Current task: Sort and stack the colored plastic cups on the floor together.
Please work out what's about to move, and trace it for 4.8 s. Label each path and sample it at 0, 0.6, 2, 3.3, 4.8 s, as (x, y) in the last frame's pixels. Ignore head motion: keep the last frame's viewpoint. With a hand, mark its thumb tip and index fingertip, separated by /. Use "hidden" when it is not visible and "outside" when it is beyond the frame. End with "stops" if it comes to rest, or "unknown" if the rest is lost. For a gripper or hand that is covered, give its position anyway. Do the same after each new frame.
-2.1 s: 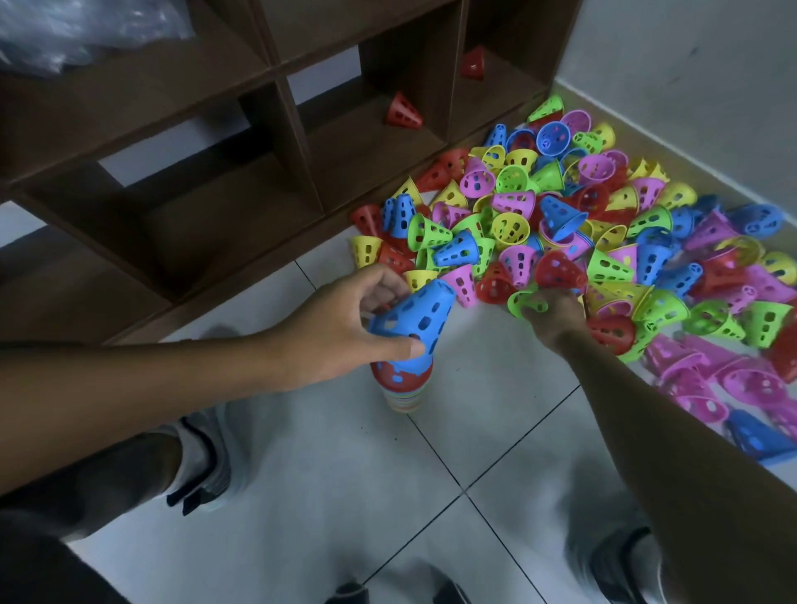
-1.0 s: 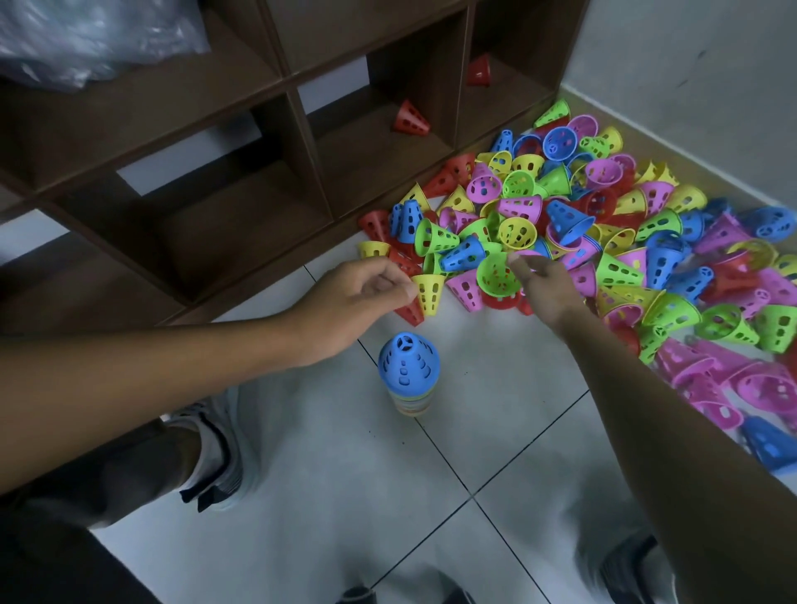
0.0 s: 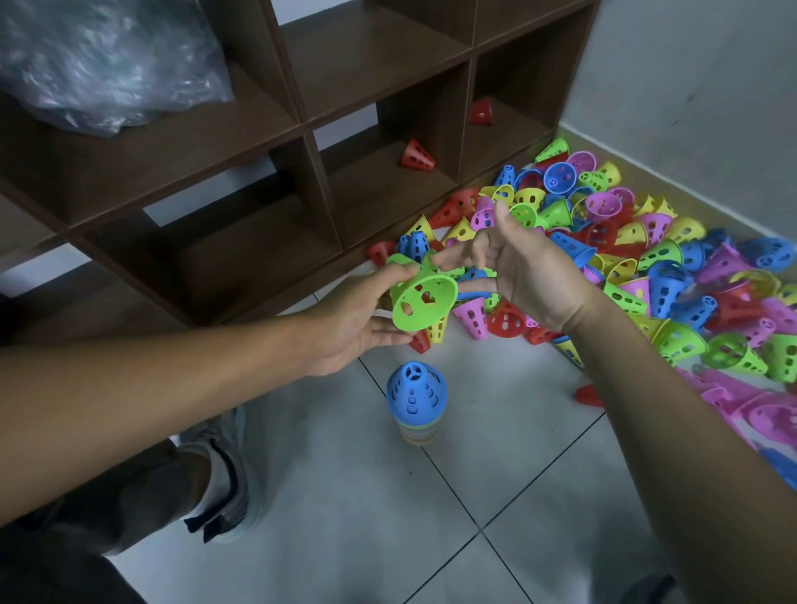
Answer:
green perforated cup: (421, 296) (433, 364) (437, 411) (437, 411) hidden
red perforated cup: (590, 395) (581, 394) (502, 328) (425, 362) (419, 394)
left hand: (415, 268)/(427, 280) (440, 367)/(435, 334) (443, 335)/(439, 306) (441, 372)/(435, 365) (435, 350)/(431, 338)
right hand: (495, 207)/(478, 271) (568, 368)/(577, 353) (525, 314)/(517, 311) (541, 327)/(555, 319) (547, 347)/(562, 352)

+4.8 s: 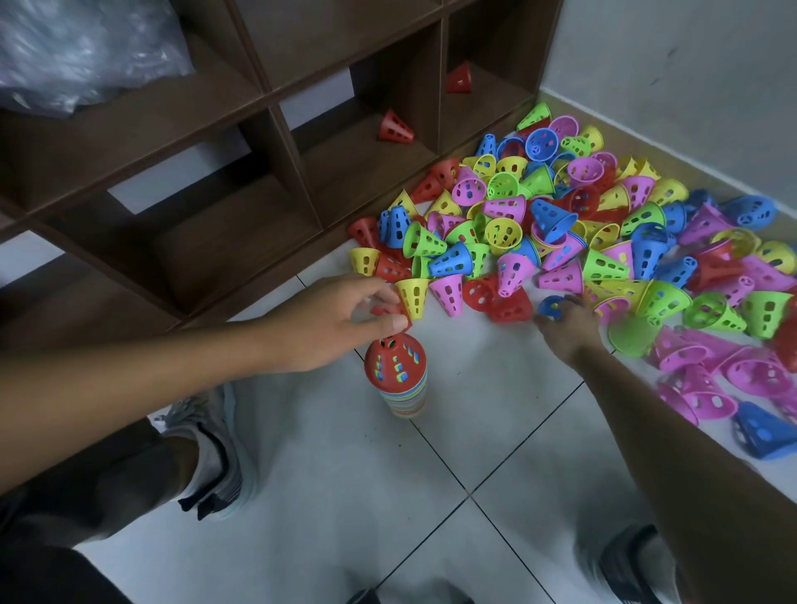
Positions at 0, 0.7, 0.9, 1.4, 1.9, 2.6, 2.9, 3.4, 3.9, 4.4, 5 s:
nested yellow and blue cups: (553, 308) (395, 235) (372, 256) (351, 279) (328, 258) (341, 317) (370, 350) (379, 359) stops
red perforated cup: (511, 306) (511, 306) (511, 306) (511, 306) (511, 306) (511, 306) (511, 306) (492, 315) (397, 247) (348, 236) (388, 335)
left hand: (405, 317)/(404, 307) (364, 214)/(383, 250) (359, 215)/(384, 246) (362, 251)/(360, 252) (320, 223)/(354, 251) (384, 296)/(380, 254) (406, 365)/(406, 301) (421, 374)/(415, 312) (396, 282)/(376, 264) (374, 245)/(372, 233) (402, 352)/(400, 334)
right hand: (528, 313)/(544, 318) (445, 209)/(420, 222) (422, 214)/(395, 234) (419, 225)/(397, 252) (407, 239)/(388, 246) (526, 266)/(520, 267) (513, 315)/(516, 310) (501, 328)/(504, 327) (459, 239)/(437, 250) (425, 231)/(402, 255) (516, 319)/(523, 313)

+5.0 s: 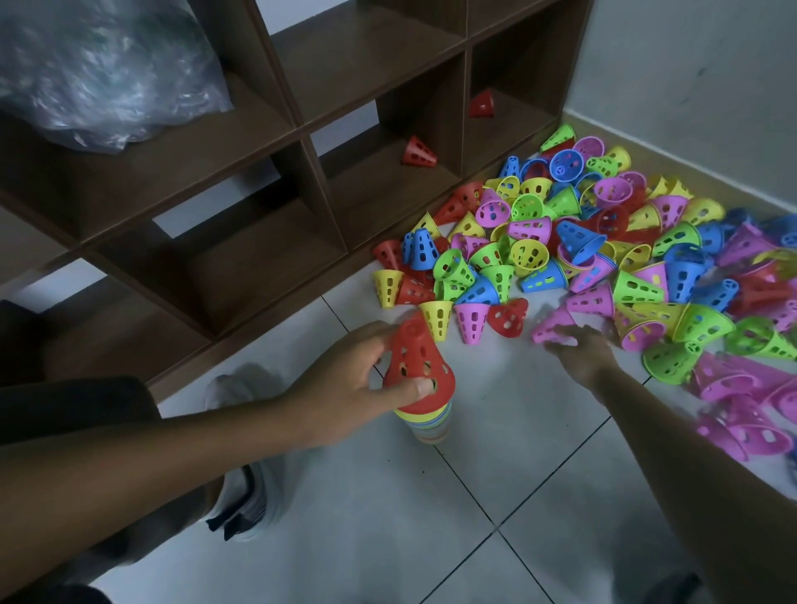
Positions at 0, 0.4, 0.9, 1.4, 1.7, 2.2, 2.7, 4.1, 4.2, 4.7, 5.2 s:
red perforated cup: (418, 365) (419, 387) (417, 391) (417, 391) (417, 391) (417, 391) (417, 391) (417, 391) (417, 391) hidden hidden
pink perforated cup: (554, 326) (554, 326) (539, 309) hidden hidden hidden (416, 293) (404, 354) (403, 357) (418, 384) (418, 384)
red perforated cup: (507, 318) (507, 318) (507, 318) (505, 321) (502, 317) (482, 293) (390, 291) hidden hidden hidden hidden
left hand: (430, 379)/(428, 361) (419, 406)/(425, 356) (417, 355)/(424, 328) (410, 342)/(413, 326) (395, 335)/(400, 330) (402, 318)/(403, 334) (400, 250)/(417, 285) (358, 348)/(388, 319) (352, 336)/(381, 311) (384, 335)/(406, 318) (399, 327)/(431, 300)
right hand: (544, 343)/(551, 337) (547, 335)/(552, 318) (532, 334)/(538, 320) (507, 325)/(522, 308) (526, 309)/(530, 315) (502, 290)/(509, 300) (422, 284)/(431, 279) (457, 355)/(443, 346) (451, 358)/(438, 351) (458, 382)/(454, 381) (466, 315)/(480, 303)

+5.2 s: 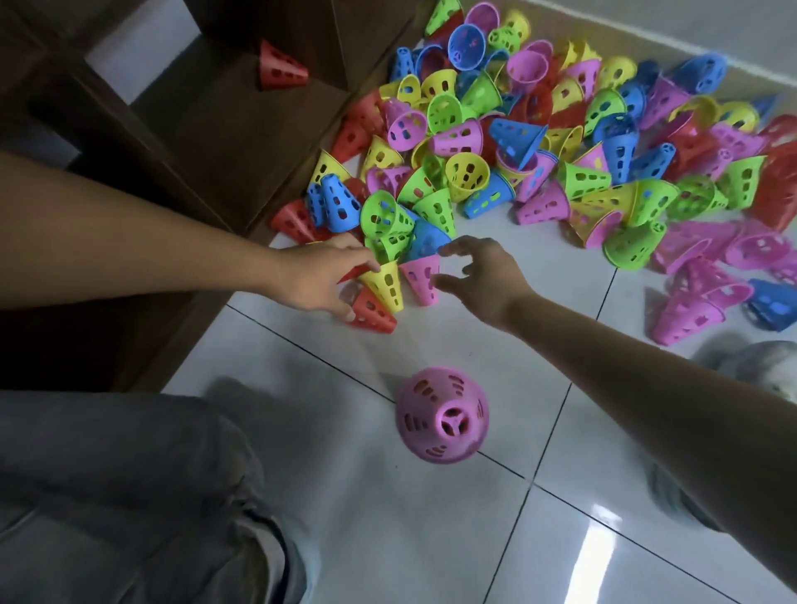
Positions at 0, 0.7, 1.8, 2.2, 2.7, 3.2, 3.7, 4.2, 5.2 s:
nested pink and blue cups: (421, 279) (424, 277) (462, 178) (568, 87) (629, 1) (694, 17) (584, 154) (443, 449) (444, 495)
red perforated cup: (371, 311) (376, 311) (352, 262) (404, 248) (412, 265) (439, 240) (323, 294) (297, 291) (452, 212)
yellow perforated cup: (385, 285) (390, 285) (389, 213) (427, 129) (428, 86) (475, 67) (392, 215) (367, 220) (499, 92)
left hand: (354, 319)/(378, 268) (368, 324)/(382, 296) (376, 247)/(376, 226) (438, 219)/(422, 168) (496, 188)/(468, 149) (534, 187)/(487, 130) (381, 276)/(379, 221) (349, 279)/(353, 228) (464, 184)/(477, 128)
right hand: (433, 276)/(441, 253) (429, 264)/(431, 262) (495, 137)/(496, 162) (628, 20)/(615, 98) (661, 18)/outside (673, 37)/outside (620, 118)/(584, 165) (477, 359)/(472, 385) (527, 160)/(484, 214)

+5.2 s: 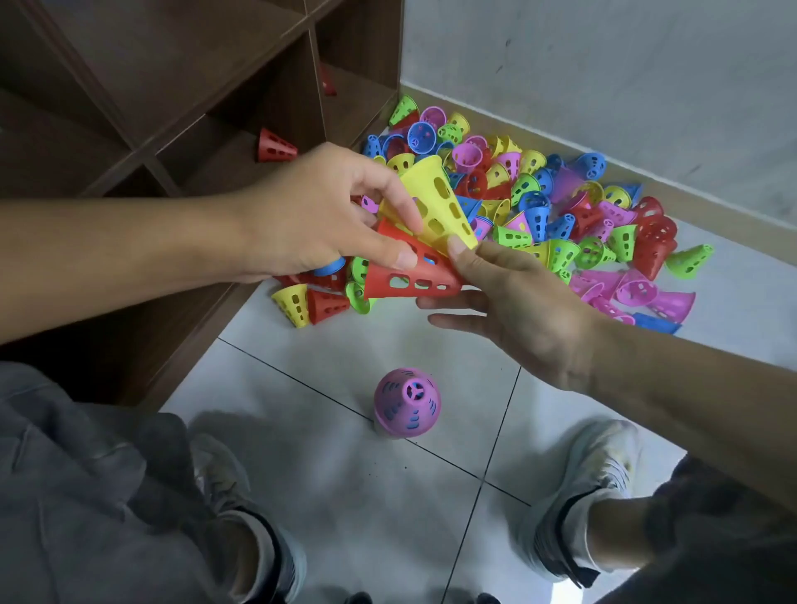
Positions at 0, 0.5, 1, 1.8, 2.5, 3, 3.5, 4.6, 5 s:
red perforated cup: (411, 268) (433, 314) (426, 378) (414, 428) hidden hidden hidden hidden hidden
yellow perforated cup: (435, 205) (417, 217) (365, 232) (404, 369) (408, 405) stops
red perforated cup: (327, 305) (327, 305) (327, 305) (327, 305) (327, 305) (327, 305) (335, 305) (340, 272) (342, 252)
green perforated cup: (361, 296) (361, 296) (361, 296) (361, 296) (361, 296) (361, 296) (361, 296) (359, 291) (378, 268)
green perforated cup: hidden hidden hidden hidden (371, 266) (371, 266) (367, 265) (413, 281) (425, 258)
green perforated cup: hidden hidden hidden hidden (413, 274) (405, 256) hidden hidden (416, 283)
left hand: (416, 255)/(423, 226) (403, 213)/(408, 219) (380, 299)/(363, 194) (436, 398)/(414, 373) (374, 408)/(373, 340) (342, 318)/(330, 294) (348, 319)/(329, 304) (346, 282)/(340, 294) (372, 257)/(360, 256)
right hand: (451, 241)/(432, 267) (451, 308)/(454, 302) (432, 388)/(423, 343) (462, 389)/(451, 336) (464, 295)/(462, 258) (406, 275)/(399, 236) (361, 259)/(373, 238) (418, 270)/(425, 278) (431, 247)/(436, 256)

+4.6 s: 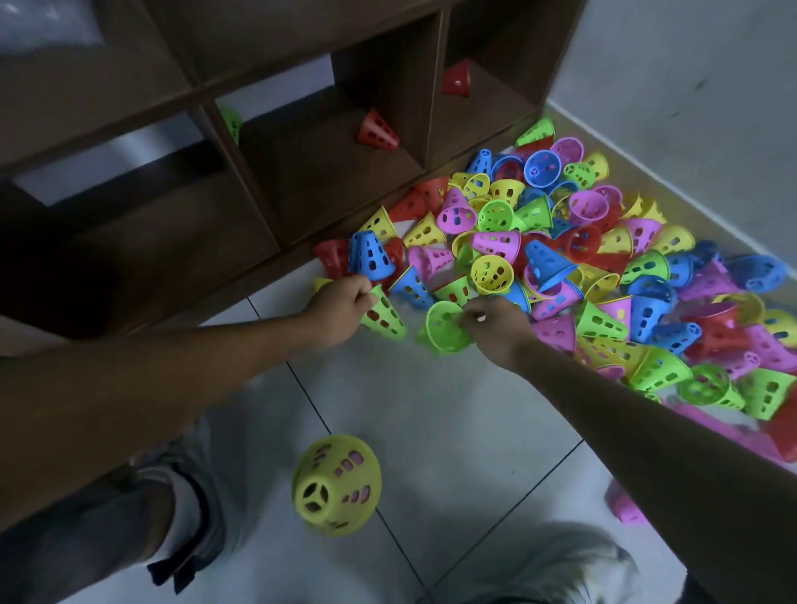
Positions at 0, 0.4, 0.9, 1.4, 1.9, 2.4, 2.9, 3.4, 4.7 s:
red perforated cup: (354, 287) (348, 269) (281, 242) (290, 272) (253, 354) (243, 471) hidden hidden hidden
green perforated cup: (381, 313) (384, 303) (354, 274) (364, 308) (338, 378) (320, 389) (320, 508) (325, 528) hidden
green perforated cup: (447, 326) (453, 314) (441, 373) (448, 411) (441, 487) (473, 492) (496, 422) (449, 423) (288, 581)
green perforated cup: hidden (430, 338) (411, 405) (401, 432) (365, 449) (391, 422) (413, 386) (375, 379) (435, 366)
left hand: (372, 297)/(358, 307) (379, 288)/(368, 281) (323, 299)/(329, 231) (327, 316)/(320, 239) (300, 442)/(350, 344) (282, 476)/(353, 391) (313, 582)/(356, 477) (353, 576)/(361, 425) (298, 540)/(310, 480)
right hand: (458, 316)/(465, 328) (469, 302)/(467, 316) (486, 360)/(468, 385) (500, 386)/(468, 409) (473, 419)/(441, 428) (494, 438)/(458, 401) (518, 401)/(493, 399) (484, 404)/(453, 379) (489, 388)/(480, 360)

